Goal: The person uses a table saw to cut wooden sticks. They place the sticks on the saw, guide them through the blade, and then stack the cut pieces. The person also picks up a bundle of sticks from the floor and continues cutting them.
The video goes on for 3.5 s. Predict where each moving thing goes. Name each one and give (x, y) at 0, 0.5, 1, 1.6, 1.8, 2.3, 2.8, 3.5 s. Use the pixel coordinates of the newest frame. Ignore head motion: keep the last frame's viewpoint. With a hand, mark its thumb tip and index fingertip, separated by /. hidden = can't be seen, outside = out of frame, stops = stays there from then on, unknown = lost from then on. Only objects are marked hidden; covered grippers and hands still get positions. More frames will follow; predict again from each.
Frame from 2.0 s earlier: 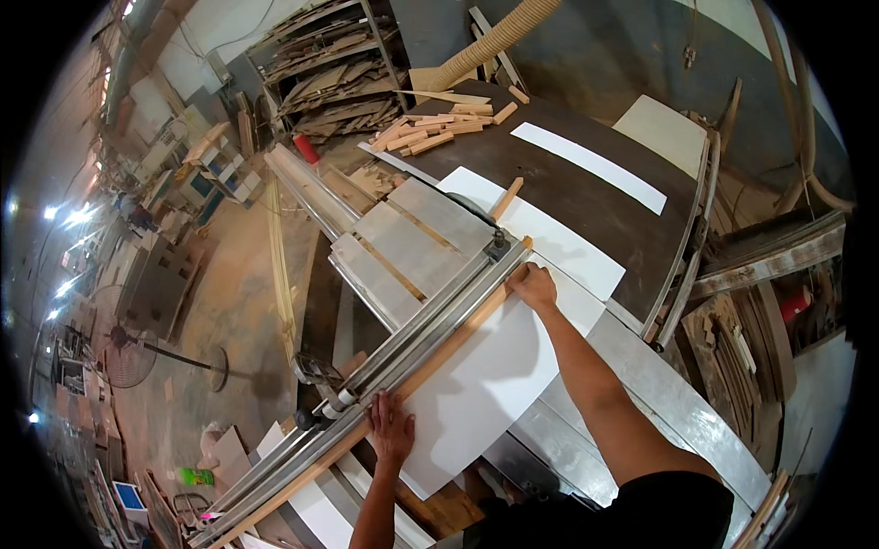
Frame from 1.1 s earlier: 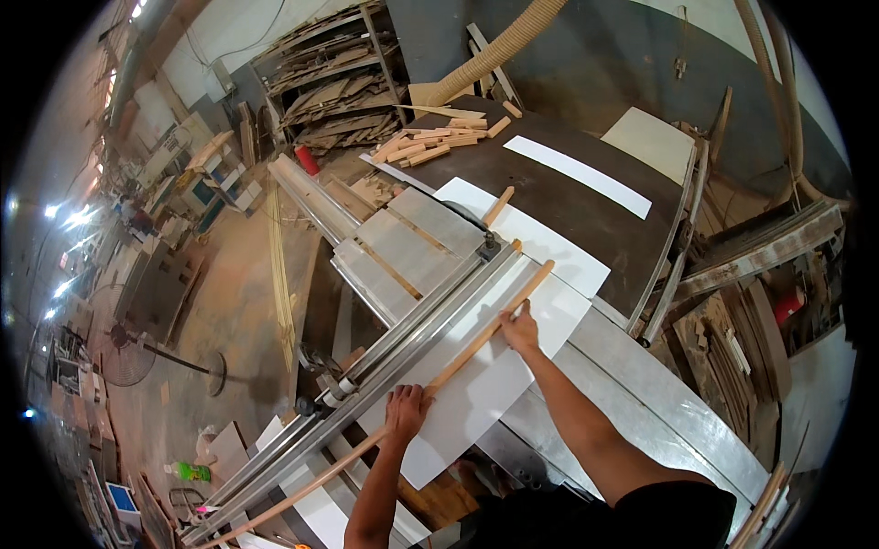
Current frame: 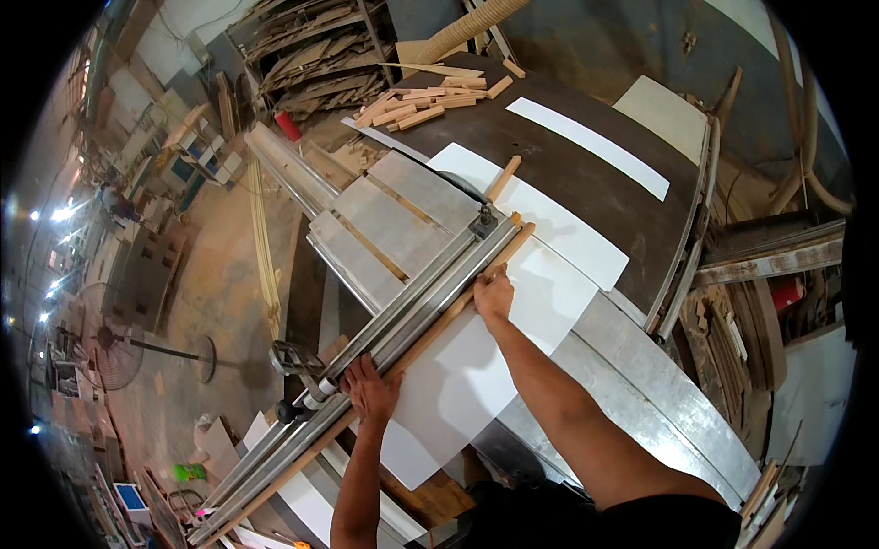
long wooden stick: (391, 373) (393, 371) (395, 368) (404, 364) (405, 360) (412, 356) (398, 360) (393, 370)
sliding saw table with metal fence: (402, 313) (403, 309) (405, 308) (411, 303) (413, 300) (420, 296) (414, 289) (427, 287)
left hand: (399, 375)/(366, 354) (396, 374)/(363, 354) (396, 375)/(362, 355) (403, 373)/(367, 354) (403, 370)/(369, 352) (409, 368)/(377, 348) (413, 353)/(379, 336) (420, 346)/(386, 329)
right hand: (481, 275)/(497, 267) (478, 273)/(499, 262) (477, 273)/(499, 262) (482, 269)/(502, 257) (485, 265)/(504, 252) (490, 259)/(510, 248) (487, 250)/(497, 247) (496, 243)/(507, 241)

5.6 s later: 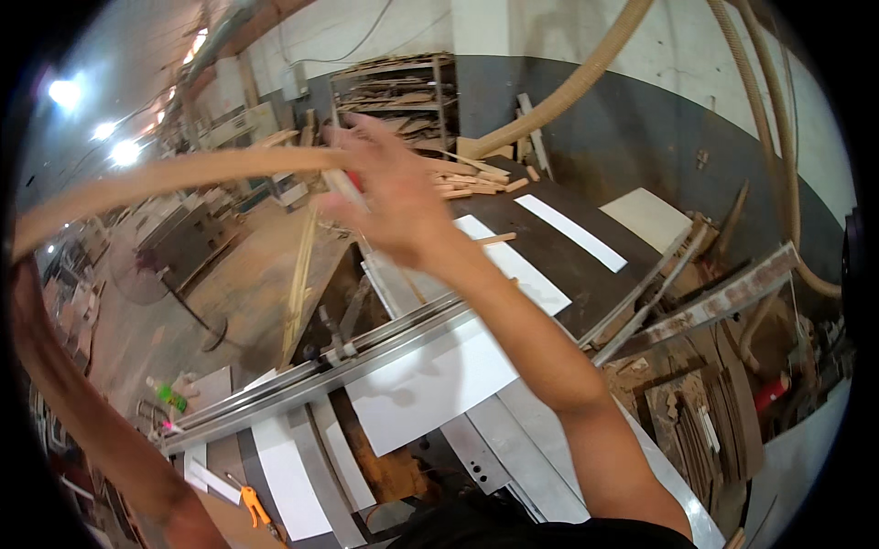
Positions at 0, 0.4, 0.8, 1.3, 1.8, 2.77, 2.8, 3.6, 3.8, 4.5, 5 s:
long wooden stick: hidden hidden (505, 96) (476, 350) (504, 370) (530, 295) (530, 295) (521, 292) (506, 303) (517, 297) (526, 287)
metal flip stop with loop handle: (331, 334) (331, 334) (331, 334) (331, 334) (331, 334) (341, 361) (343, 366) (355, 372) stops

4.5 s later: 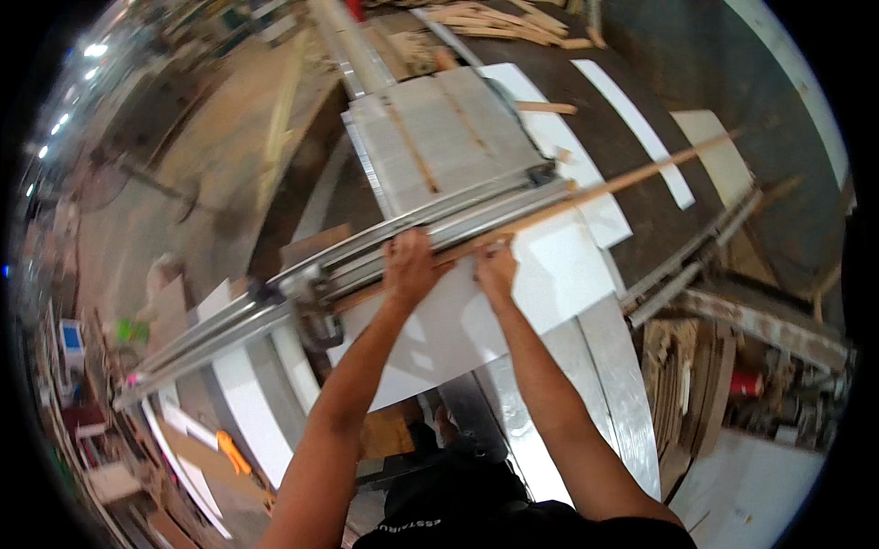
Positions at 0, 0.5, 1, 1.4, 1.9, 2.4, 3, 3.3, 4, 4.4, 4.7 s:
long wooden stick: (556, 209) (574, 201) (575, 199) (574, 201) (576, 199) (577, 197) (573, 189) (572, 184) stops
sliding saw table with metal fence: (433, 226) (433, 226) (451, 215) (451, 213) (449, 212) (448, 210) (447, 199) (447, 195) stops
left hand: (456, 268)/(425, 230) (468, 263)/(442, 222) (485, 249)/(466, 211) (486, 252)/(467, 214) (486, 251)/(467, 213) (487, 249)/(467, 210) (486, 242)/(464, 203) (484, 238)/(462, 200) stops
right hand: (481, 246)/(507, 237) (506, 231)/(530, 227) (547, 233)/(554, 224) (620, 192)/(620, 180) (615, 191)/(618, 182) (614, 190)/(616, 178) (612, 182)/(609, 169) (609, 178)/(606, 166) stops

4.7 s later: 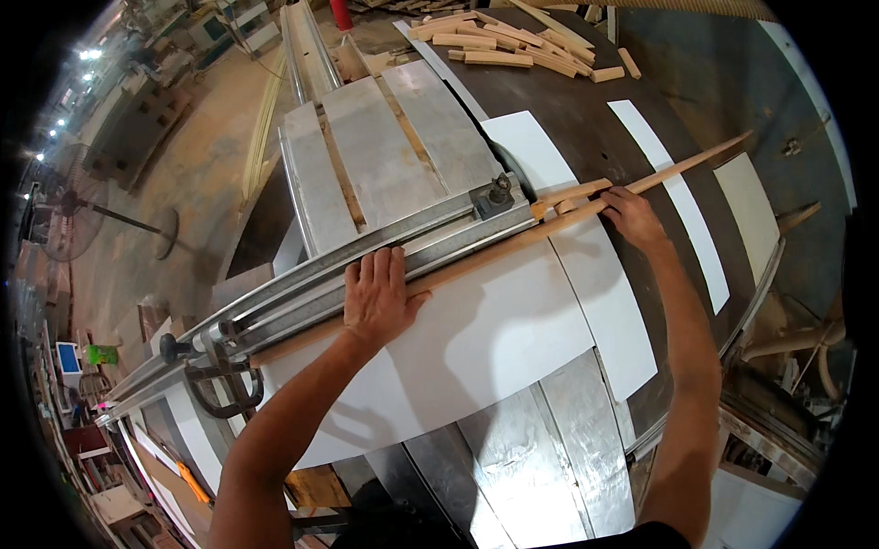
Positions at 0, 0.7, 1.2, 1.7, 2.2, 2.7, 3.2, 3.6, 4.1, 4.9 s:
long wooden stick: (555, 225) (551, 227) (553, 227) (551, 225) (551, 225) (551, 225) (550, 224) (548, 223) (636, 181) (657, 204)
right hand: (609, 209)/(605, 194) (627, 201)/(624, 184) (626, 201)/(623, 185) (624, 200)/(622, 183) (623, 199)/(621, 183) (623, 199)/(621, 182) (622, 198)/(620, 181) (622, 197)/(619, 179) (622, 196)/(620, 179) (641, 231)/(643, 207)

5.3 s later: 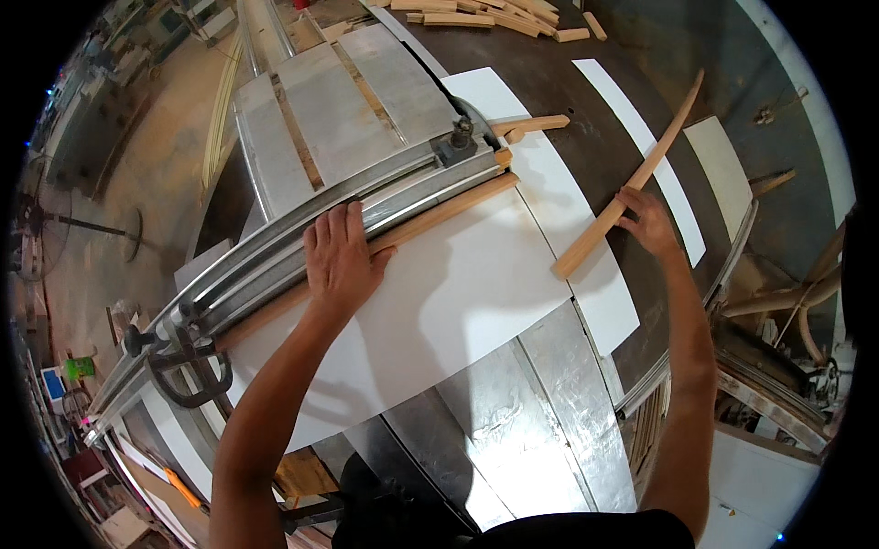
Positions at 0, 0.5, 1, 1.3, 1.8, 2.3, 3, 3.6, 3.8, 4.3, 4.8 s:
long wooden stick: (640, 178) (640, 213) (619, 234) (529, 213) (468, 209) (445, 220) (466, 205) (481, 194) stops
cut length of wooden stick: (374, 247) (349, 265) (398, 335) (422, 389) (425, 402) stops
sliding saw table with metal fence: (325, 221) (304, 238) (295, 246) (295, 246) (295, 246) (295, 246) (306, 238) (307, 233) stops
left hand: (389, 253)/(357, 204) (385, 257)/(360, 208) (390, 362)/(398, 331) (396, 378)/(372, 341) (336, 293)/(302, 246) (300, 301)/(292, 249) (425, 242)/(385, 194) (412, 242)/(377, 195) stops
right hand: (619, 222)/(620, 195) (597, 288)/(597, 257) (554, 313)/(552, 281) (427, 291)/(432, 260) (582, 181)/(587, 151) (575, 166)/(578, 148) (554, 176)/(559, 157) (603, 149)/(604, 133) stops

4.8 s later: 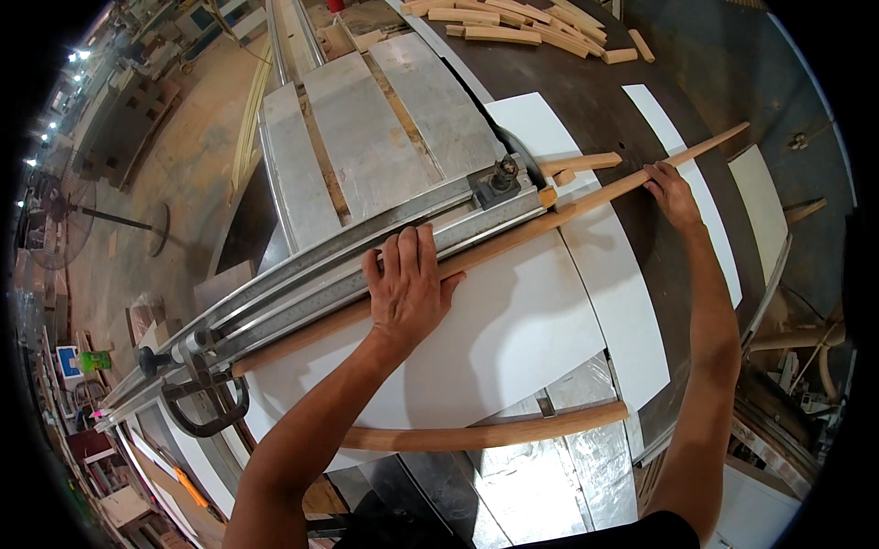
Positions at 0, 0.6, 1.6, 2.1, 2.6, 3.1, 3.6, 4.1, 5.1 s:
long wooden stick: (530, 229) (655, 172) (677, 206) (675, 222) (546, 252) (517, 244) (483, 250) (462, 260) (500, 241)
cut length of wooden stick: hidden (401, 289) (404, 286) (396, 290) (424, 404) (439, 418) stops
left hand: (457, 279)/(426, 227) (456, 276)/(425, 227) (453, 273)/(424, 225) (433, 328)/(426, 283) (473, 439)/(471, 399) (408, 308)/(375, 253) (391, 302)/(374, 251) (379, 306)/(372, 252) (451, 278)/(413, 230)
right hand: (650, 182)/(649, 166) (650, 183)/(649, 167) (668, 227)/(669, 201) (665, 250)/(663, 222) (483, 306)/(485, 274) (597, 232)/(596, 203) (642, 190)/(642, 170) (623, 203)/(623, 180) (634, 190)/(639, 168)

